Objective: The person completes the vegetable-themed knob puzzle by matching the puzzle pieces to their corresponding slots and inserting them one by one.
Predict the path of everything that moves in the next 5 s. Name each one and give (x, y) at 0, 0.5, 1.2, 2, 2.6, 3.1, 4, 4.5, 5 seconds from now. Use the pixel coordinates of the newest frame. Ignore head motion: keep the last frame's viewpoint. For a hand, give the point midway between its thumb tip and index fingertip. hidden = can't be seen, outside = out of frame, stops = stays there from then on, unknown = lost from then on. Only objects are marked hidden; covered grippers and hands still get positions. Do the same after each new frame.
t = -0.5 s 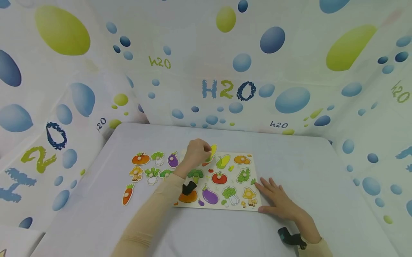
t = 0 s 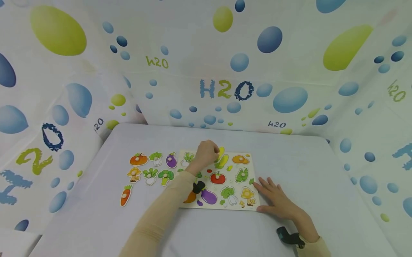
left hand: (213, 153) (216, 156) (217, 159) (217, 159) (217, 158) (206, 152) (138, 163) (121, 186) (120, 195)

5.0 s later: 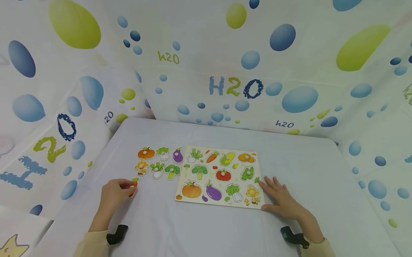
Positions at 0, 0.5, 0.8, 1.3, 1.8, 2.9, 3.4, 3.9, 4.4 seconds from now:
orange carrot puzzle piece: (133, 187) (133, 187) (133, 187) (130, 185) (137, 171) (192, 146) (206, 149) (212, 156) (213, 156)
left hand: (128, 187) (127, 188) (127, 188) (124, 186) (133, 171) (188, 145) (202, 148) (206, 153) (207, 154)

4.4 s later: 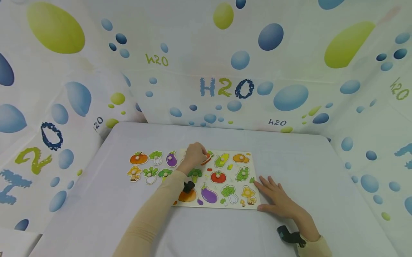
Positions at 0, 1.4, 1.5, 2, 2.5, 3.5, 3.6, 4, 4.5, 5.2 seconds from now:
yellow-orange cartoon figure puzzle piece: (134, 173) (134, 173) (134, 173) (134, 173) (134, 173) (134, 173) (134, 173) (135, 174) (132, 173) (150, 165)
left hand: (201, 157) (201, 159) (201, 159) (191, 152) (153, 148) (128, 172) (129, 173) (129, 173) (126, 173) (145, 164)

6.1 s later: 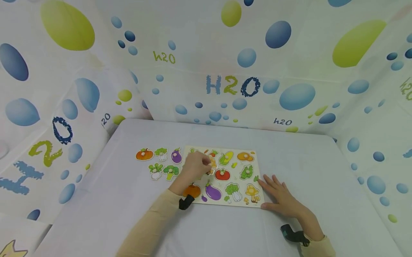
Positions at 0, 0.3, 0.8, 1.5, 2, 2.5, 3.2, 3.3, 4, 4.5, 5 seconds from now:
yellow-orange cartoon figure puzzle piece: (212, 166) (230, 174) (250, 185) (254, 194) stops
left hand: (206, 166) (223, 174) (242, 185) (248, 192) (248, 192) (247, 192) (247, 192) (247, 191) (230, 173) (201, 160) (172, 158)

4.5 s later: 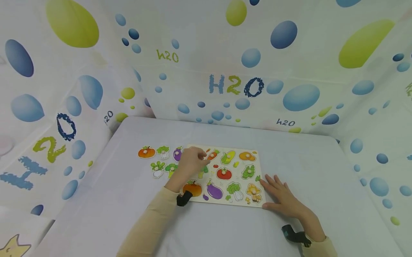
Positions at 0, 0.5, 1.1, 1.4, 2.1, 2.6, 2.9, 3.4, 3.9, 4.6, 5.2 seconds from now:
white radish puzzle piece with green leaves: (158, 169) (158, 169) (158, 169) (158, 169) (158, 168) (158, 168) (159, 166) (170, 162) (184, 154) (195, 152) (197, 154)
left hand: (203, 159) (174, 156) (152, 165) (152, 168) (153, 168) (151, 167) (153, 166) (163, 161) (177, 153) (187, 151) (189, 152)

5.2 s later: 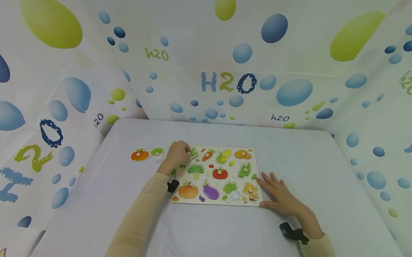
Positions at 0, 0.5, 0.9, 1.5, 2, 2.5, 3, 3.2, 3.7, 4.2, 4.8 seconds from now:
left hand: (184, 152) (185, 153) (185, 154) (181, 156) (181, 156) (180, 152) (165, 162) (163, 167) (162, 172) stops

